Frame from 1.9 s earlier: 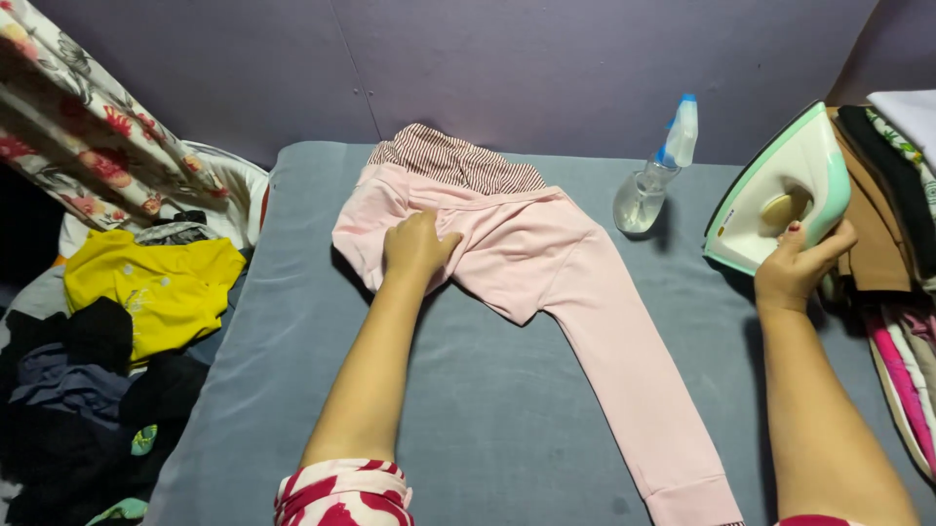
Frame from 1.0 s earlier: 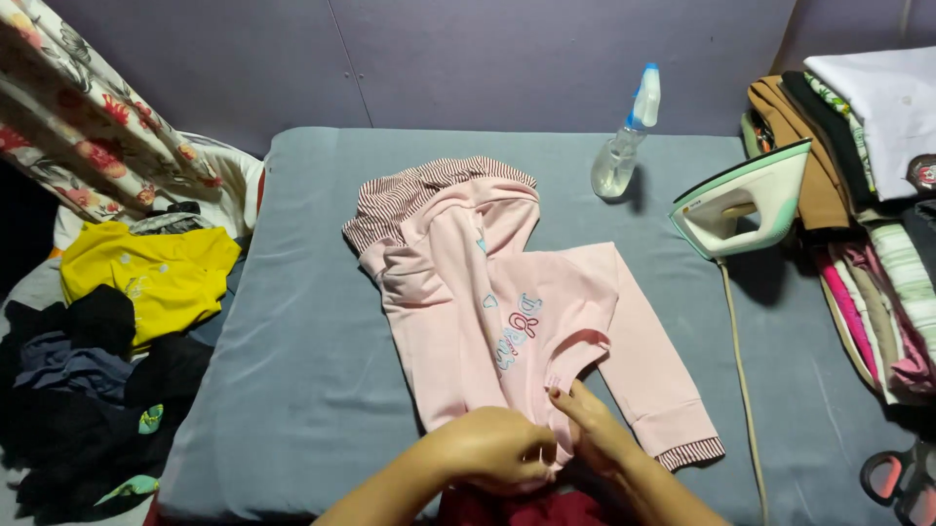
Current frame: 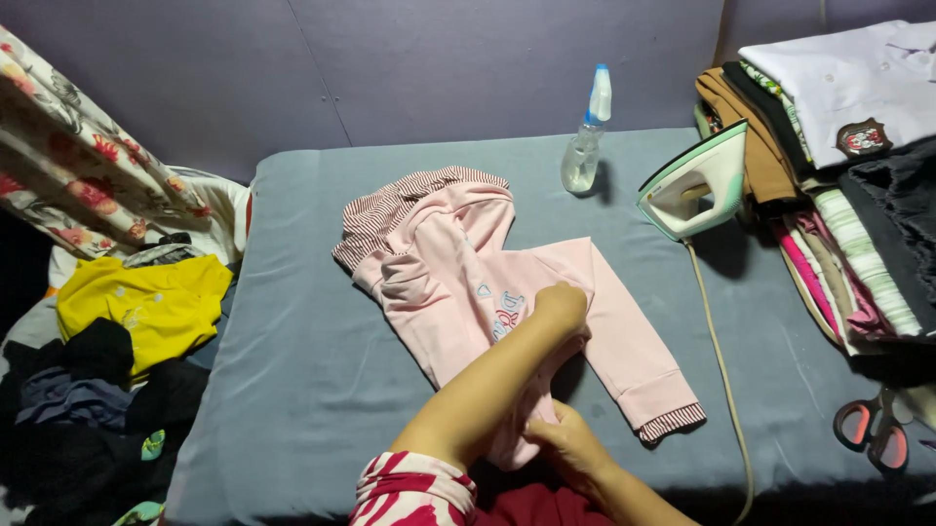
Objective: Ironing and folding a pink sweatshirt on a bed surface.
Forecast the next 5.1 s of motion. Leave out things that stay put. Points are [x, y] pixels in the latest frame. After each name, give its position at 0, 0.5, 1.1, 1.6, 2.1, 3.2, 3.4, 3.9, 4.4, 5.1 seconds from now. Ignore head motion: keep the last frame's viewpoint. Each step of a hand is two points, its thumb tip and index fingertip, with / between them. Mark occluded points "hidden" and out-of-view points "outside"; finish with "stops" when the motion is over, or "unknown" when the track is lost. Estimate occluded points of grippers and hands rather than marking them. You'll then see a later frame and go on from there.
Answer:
pink sweatshirt: [475, 292] [460, 290] [464, 242] [262, 284] [278, 293] [392, 316] [398, 313] [359, 307] [372, 310] [377, 308]
left hand: [591, 335]/[573, 311] [548, 270]/[537, 286] [361, 82]/[393, 91] unknown
right hand: [534, 420]/[523, 399] [558, 393]/[545, 377] [507, 333]/[499, 316] [598, 272]/[597, 266] [614, 231]/[596, 234] [585, 358]/[566, 337] [613, 377]/[592, 338] [696, 349]/[687, 330] [671, 339]/[663, 332] [647, 357]/[652, 338]

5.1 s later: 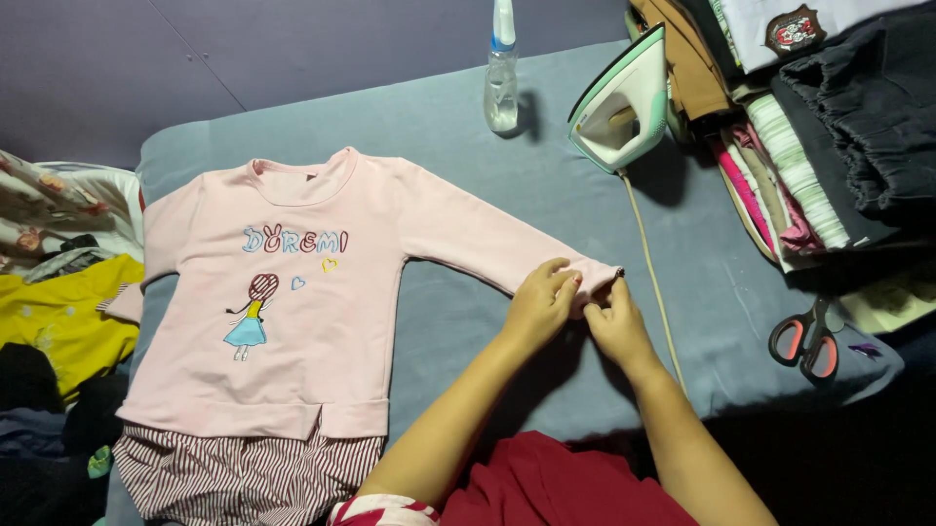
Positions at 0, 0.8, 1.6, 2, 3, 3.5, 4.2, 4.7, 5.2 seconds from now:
left hand: [574, 280]/[572, 273] [557, 287]/[529, 247] [558, 286]/[528, 245] [569, 288]/[551, 248] [597, 296]/[588, 264] [594, 294]/[587, 263] [598, 301]/[592, 261] [476, 231]/[442, 201] [446, 208]/[415, 178]
right hand: [590, 301]/[595, 280] [607, 325]/[612, 325] [635, 326]/[657, 323] [605, 333]/[615, 323] [628, 318]/[629, 312] [624, 297]/[627, 288] [646, 288]/[645, 270] [590, 316]/[612, 278] [537, 172]/[563, 134]

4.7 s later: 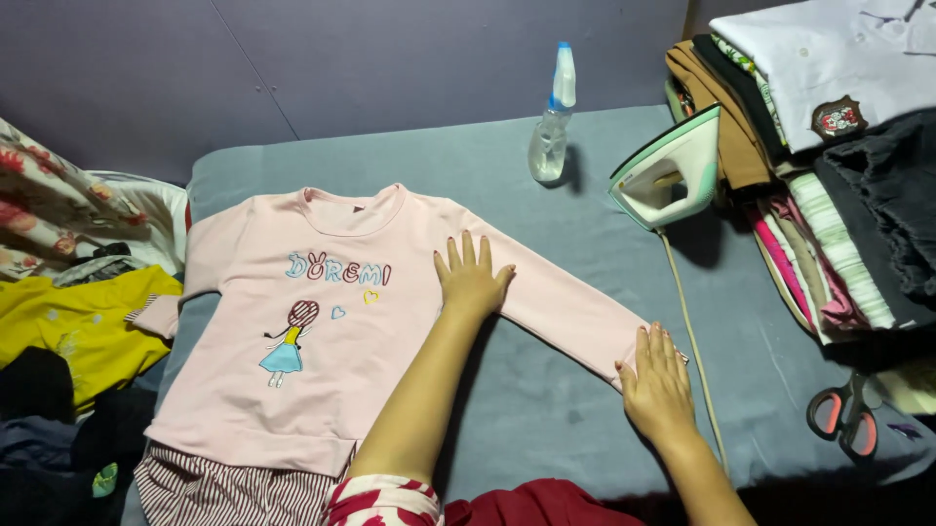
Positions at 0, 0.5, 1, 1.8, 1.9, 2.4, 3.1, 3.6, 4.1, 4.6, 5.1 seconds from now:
white and mint green iron: [671, 175] [671, 175] [671, 175] [671, 175] [671, 175] [671, 175] [671, 175] [693, 172] [597, 237] [489, 252] [536, 242]
clear spray bottle with blue nozzle: [553, 129] [553, 129] [583, 169] [691, 391] [720, 409] [679, 270] [571, 116] stops
left hand: [514, 269]/[483, 235] [486, 243]/[459, 211] [448, 237]/[436, 222] [431, 250]/[412, 224] [431, 250]/[413, 224] [437, 252]/[413, 227] [441, 254]/[416, 228] [445, 249]/[419, 222] [442, 230]/[422, 203] [453, 253]/[426, 224] [456, 252]/[426, 222]
right hand: [622, 364]/[646, 328] [582, 219]/[609, 185] [580, 142]/[590, 106] [644, 361]/[652, 335] [671, 377]/[682, 350] [675, 248]/[689, 210] [597, 163]/[621, 136] [689, 209]/[718, 201] [640, 231]/[650, 209] [508, 230]/[529, 222] [556, 213]/[576, 209]

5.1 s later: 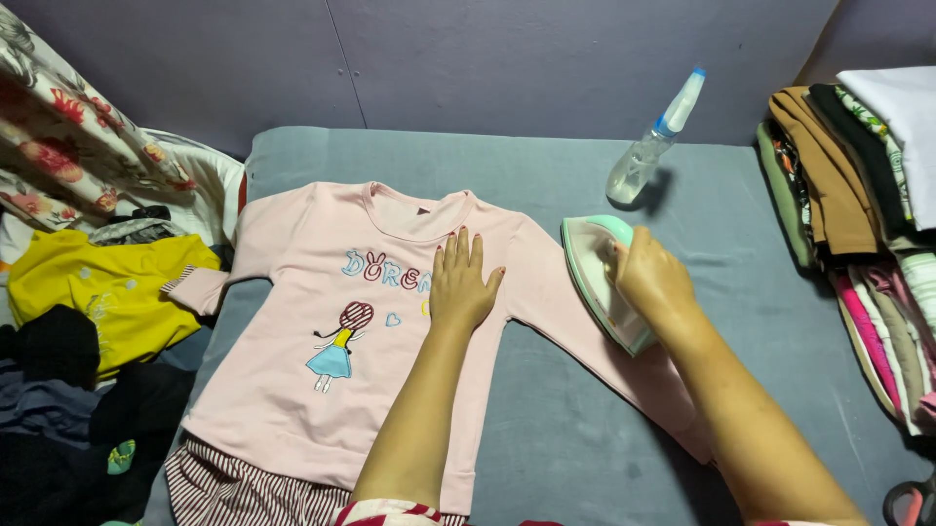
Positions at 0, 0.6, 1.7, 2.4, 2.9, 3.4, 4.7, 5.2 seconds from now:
white and mint green iron: [607, 281] [579, 260] [596, 328] [698, 394] [731, 366] [725, 439] [714, 359] [759, 396]
left hand: [502, 268]/[475, 233] [503, 267]/[475, 231] [501, 267]/[472, 232] [521, 273]/[484, 235] [542, 285]/[514, 242] [524, 277]/[510, 241] [505, 263]/[491, 230] [499, 257]/[485, 225]
right hand: [615, 246]/[636, 245] [583, 232]/[607, 230] [599, 300]/[624, 297] [714, 366]/[733, 351] [737, 337]/[765, 338] [738, 414]/[760, 392] [719, 330]/[741, 325] [759, 371]/[788, 375]

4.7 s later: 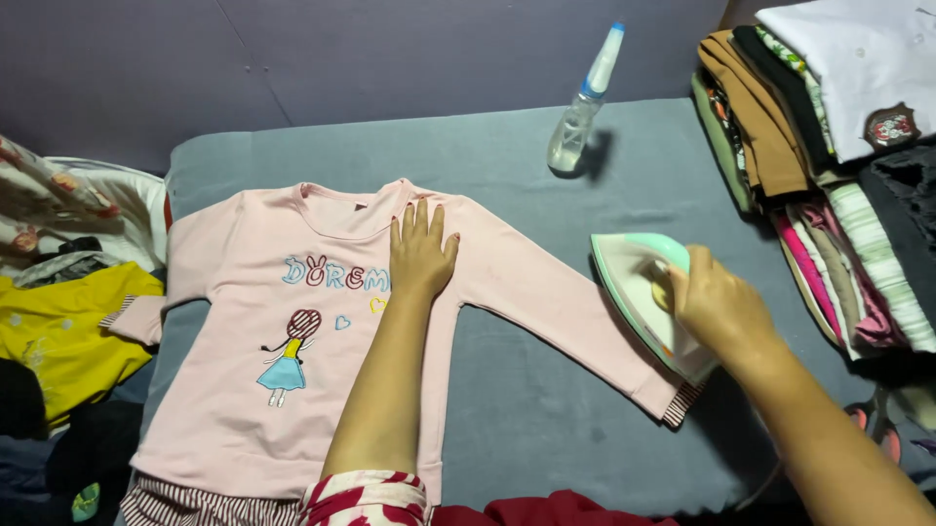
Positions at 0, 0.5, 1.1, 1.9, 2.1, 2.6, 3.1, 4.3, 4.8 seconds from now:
pink sweatshirt: [336, 336] [336, 336] [412, 329] [364, 359] [325, 358] [275, 194] [398, 237] [401, 279] [398, 279]
white and mint green iron: [652, 300] [704, 330] [738, 175] [724, 211] [724, 211] [724, 211] [724, 211] [740, 226] [693, 448]
left hand: [457, 237]/[439, 206] [451, 232]/[433, 202] [417, 222]/[396, 182] [340, 262]/[333, 242] [328, 249]/[320, 225] [272, 142]/[271, 107] [285, 236]/[300, 206] [342, 353]/[293, 351] [519, 308]/[506, 292]
right hand: [665, 273]/[686, 266] [710, 308]/[737, 307] [753, 201]/[766, 192] [662, 349]/[659, 333] [587, 340]/[593, 291] [592, 246]/[588, 238] [672, 322]/[651, 302] [744, 248]/[765, 234] [702, 419]/[723, 396]

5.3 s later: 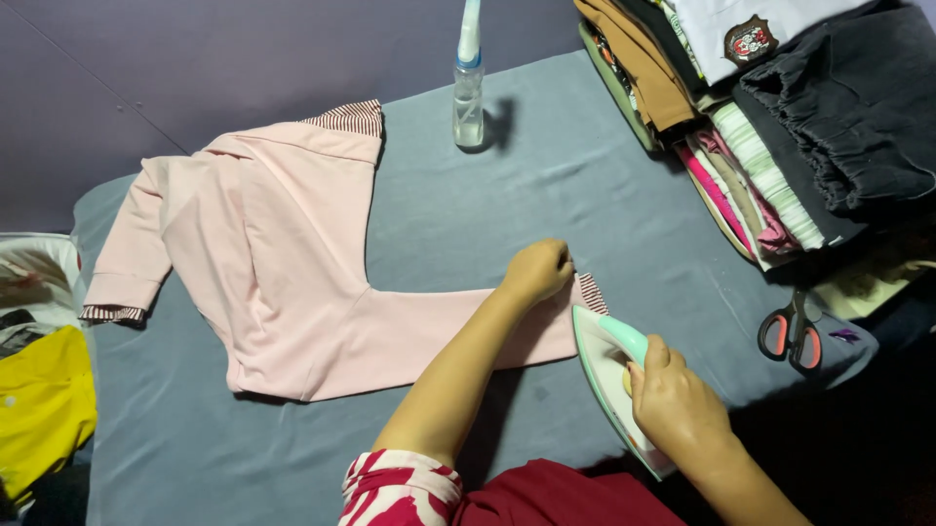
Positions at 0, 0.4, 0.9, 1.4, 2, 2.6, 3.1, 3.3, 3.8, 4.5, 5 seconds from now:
pink sweatshirt: [314, 270] [316, 270] [309, 274] [325, 269] [325, 269] [306, 273] [278, 284] [278, 284] [276, 290] [289, 278] [293, 278]
white and mint green iron: [622, 383] [629, 384] [617, 359] [555, 341] [441, 331] [434, 351] [345, 369] [334, 409] [422, 345] [478, 358] [571, 304]
left hand: [573, 266]/[569, 263] [575, 272]/[574, 270] [568, 267]/[563, 266] [407, 312]/[397, 304] [356, 348]/[311, 327] [252, 374]/[228, 372] [177, 437]/[116, 449] [135, 458]/[81, 483] [274, 367]/[284, 396] [261, 370]/[268, 386] [262, 369]/[269, 383]
right hand: [629, 367]/[656, 344] [636, 369]/[662, 349] [624, 344]/[653, 328] [571, 328]/[588, 308] [455, 310]/[472, 293] [452, 322]/[463, 300] [367, 355]/[379, 327] [359, 405]/[370, 375] [441, 318]/[462, 299] [500, 336]/[519, 315] [582, 263]/[613, 253]

